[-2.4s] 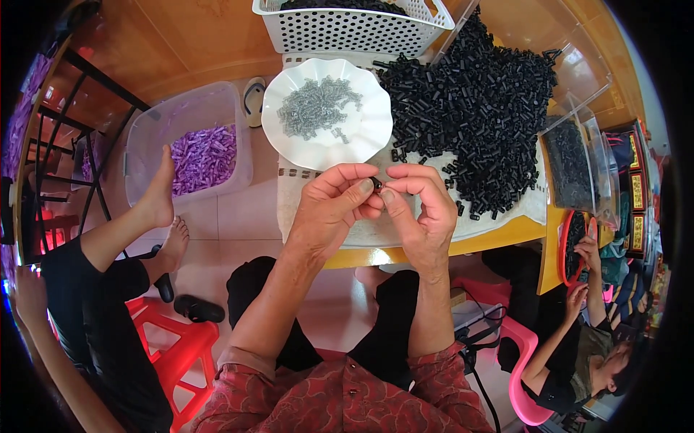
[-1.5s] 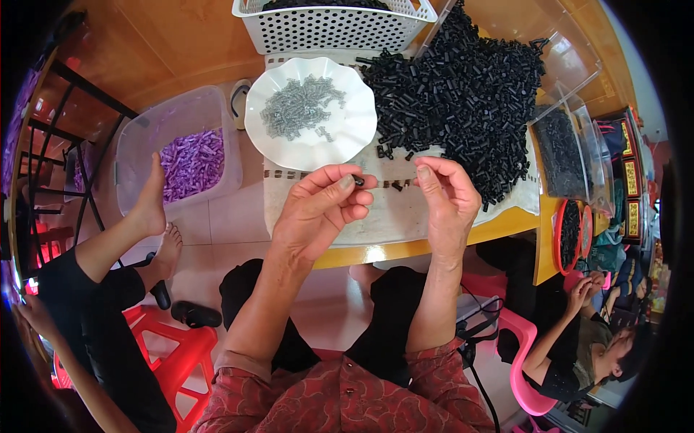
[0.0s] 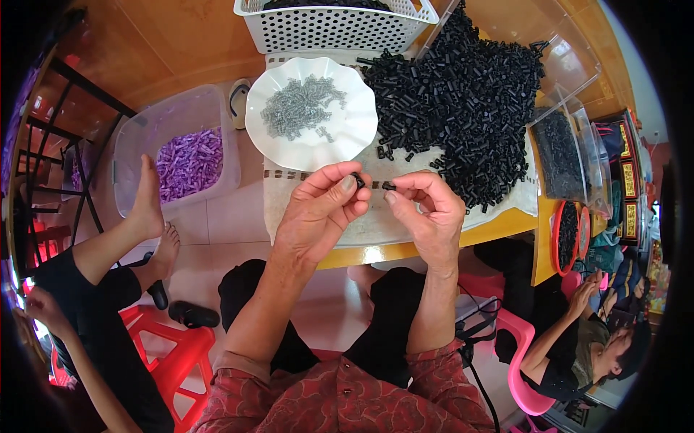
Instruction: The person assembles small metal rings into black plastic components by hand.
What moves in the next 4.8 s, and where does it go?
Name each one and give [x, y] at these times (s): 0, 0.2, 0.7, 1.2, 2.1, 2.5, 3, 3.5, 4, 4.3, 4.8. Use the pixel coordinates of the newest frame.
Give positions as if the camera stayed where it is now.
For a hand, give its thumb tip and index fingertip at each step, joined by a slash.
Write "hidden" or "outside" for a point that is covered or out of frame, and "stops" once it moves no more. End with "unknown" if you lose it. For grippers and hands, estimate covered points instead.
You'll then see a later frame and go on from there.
small black plastic clip piece: [388, 186] [384, 187] [372, 190] [370, 190] [373, 191] [366, 190] [366, 190] [369, 190] [362, 189] [363, 187] [367, 190]
right hand: [390, 198]/[397, 185] [387, 201]/[391, 186] [375, 200]/[382, 192] [374, 200]/[382, 193] [378, 200]/[381, 191] [368, 202]/[372, 186] [366, 197]/[376, 192] stops

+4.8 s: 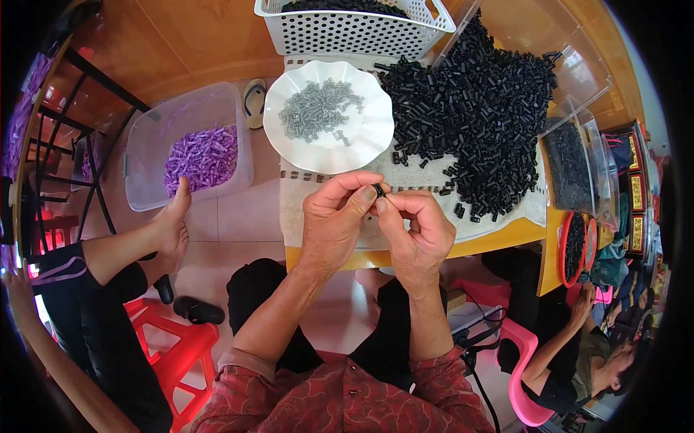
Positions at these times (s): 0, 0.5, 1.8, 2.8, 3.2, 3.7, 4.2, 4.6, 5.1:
small black plastic clip piece: [377, 189] [376, 188] [374, 191] [378, 192] [380, 199] [393, 200] stops
left hand: [368, 192]/[376, 176] [362, 184]/[375, 170] [363, 186]/[372, 173] [365, 186]/[376, 174] [367, 187]/[371, 160] [388, 229]/[393, 176] [386, 225]/[392, 183] [383, 224]/[389, 184] [386, 211]/[395, 174]
right hand: [381, 204]/[389, 200] [378, 202]/[391, 193] [374, 204]/[388, 202] [376, 204]/[393, 192] [367, 213]/[379, 179] [377, 215]/[397, 190] [377, 214]/[398, 198] [378, 212]/[400, 200] [383, 209]/[401, 188]

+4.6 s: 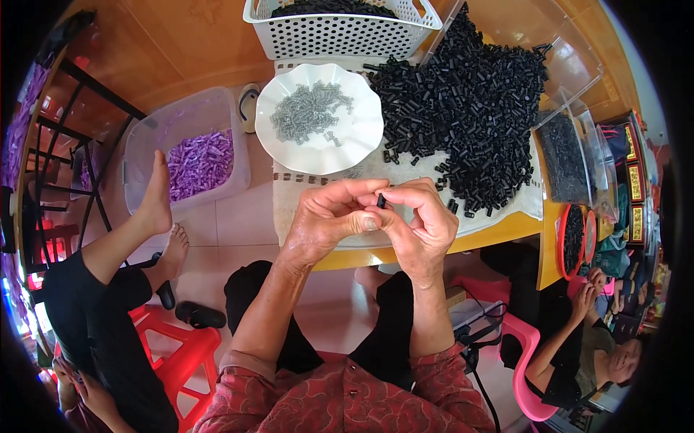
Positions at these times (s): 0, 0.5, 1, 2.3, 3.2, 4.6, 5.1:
left hand: [375, 222]/[380, 183] [377, 209]/[385, 172] [364, 196]/[372, 163] [372, 201]/[371, 163] [373, 202]/[378, 179] [350, 93]/[351, 90] [353, 201]/[361, 192]
right hand: [369, 210]/[390, 198] [374, 207]/[391, 185] [366, 210]/[376, 178] [386, 204]/[383, 176] [388, 190]/[389, 186] [443, 167]/[441, 165] [462, 168]/[463, 162]

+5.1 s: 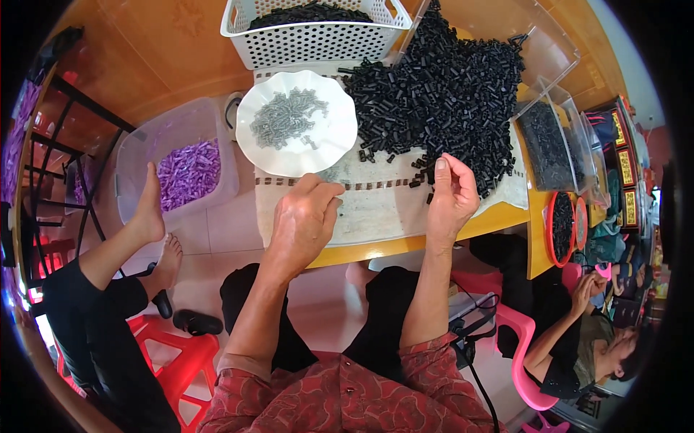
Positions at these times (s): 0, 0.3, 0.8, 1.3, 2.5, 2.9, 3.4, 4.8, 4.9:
small black plastic clip piece: hidden hidden [378, 157] [369, 165] [322, 173] [335, 179] [346, 187] [338, 184] [341, 185]
left hand: [334, 200]/[340, 191] [349, 199]/[352, 190] [347, 194]/[349, 186] [346, 191]/[348, 182] [318, 182]/[321, 158] [324, 181]/[334, 167] [335, 188]/[343, 173] stops
right hand: [440, 162]/[441, 157] [398, 169]/[403, 158] [375, 167]/[382, 151] [370, 175]/[374, 163] [347, 208]/[348, 204] [357, 197]/[360, 190] [357, 196]/[360, 190] [420, 170]/[423, 165] [411, 170]/[414, 165]

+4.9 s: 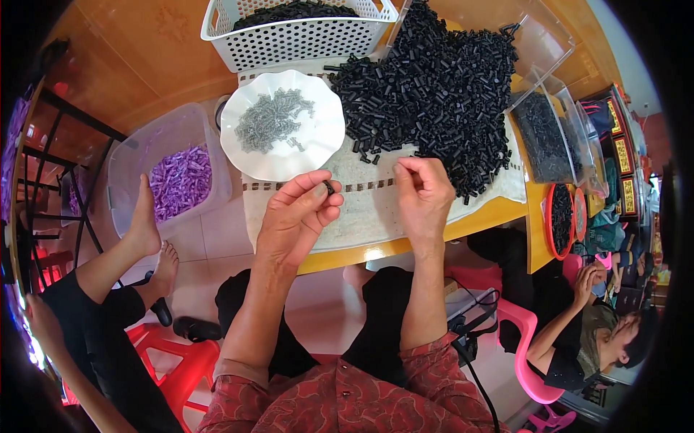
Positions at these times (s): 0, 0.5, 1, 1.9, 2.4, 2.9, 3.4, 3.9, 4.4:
small black plastic clip piece: hidden hidden [381, 158] [346, 185] [336, 189] [332, 189] [333, 192] [335, 195] hidden
right hand: [402, 168]/[405, 163] [378, 165]/[382, 158] [387, 166]/[390, 157] [351, 193]/[351, 178] [342, 197]/[342, 185] [339, 197]/[339, 186] [339, 199]/[340, 190] [337, 202]/[343, 188] [325, 214]/[331, 177]

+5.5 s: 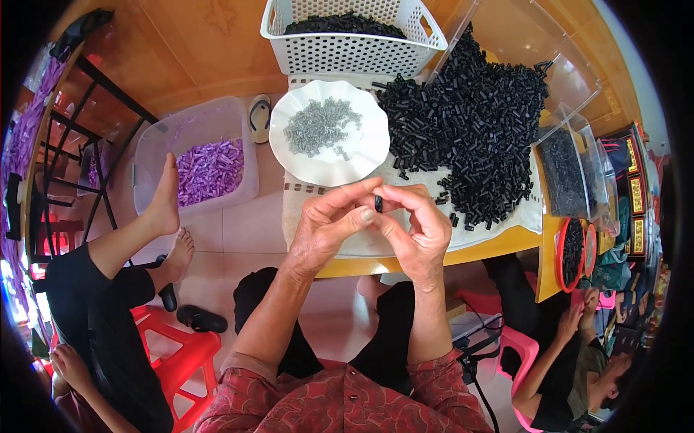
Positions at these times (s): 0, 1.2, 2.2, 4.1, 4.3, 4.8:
small black plastic clip piece: hidden hidden hidden [432, 197] [429, 194] [378, 212]
left hand: [372, 213]/[376, 181] [337, 135]/[337, 127] [353, 207]/[353, 198] [363, 205]/[368, 201] [365, 205]/[372, 199] [363, 204]/[367, 192]
right hand: [373, 216]/[385, 191] [410, 187]/[414, 179] [405, 186]/[412, 177] [439, 206]/[443, 198] [431, 205]/[435, 198] [385, 216]/[390, 207]

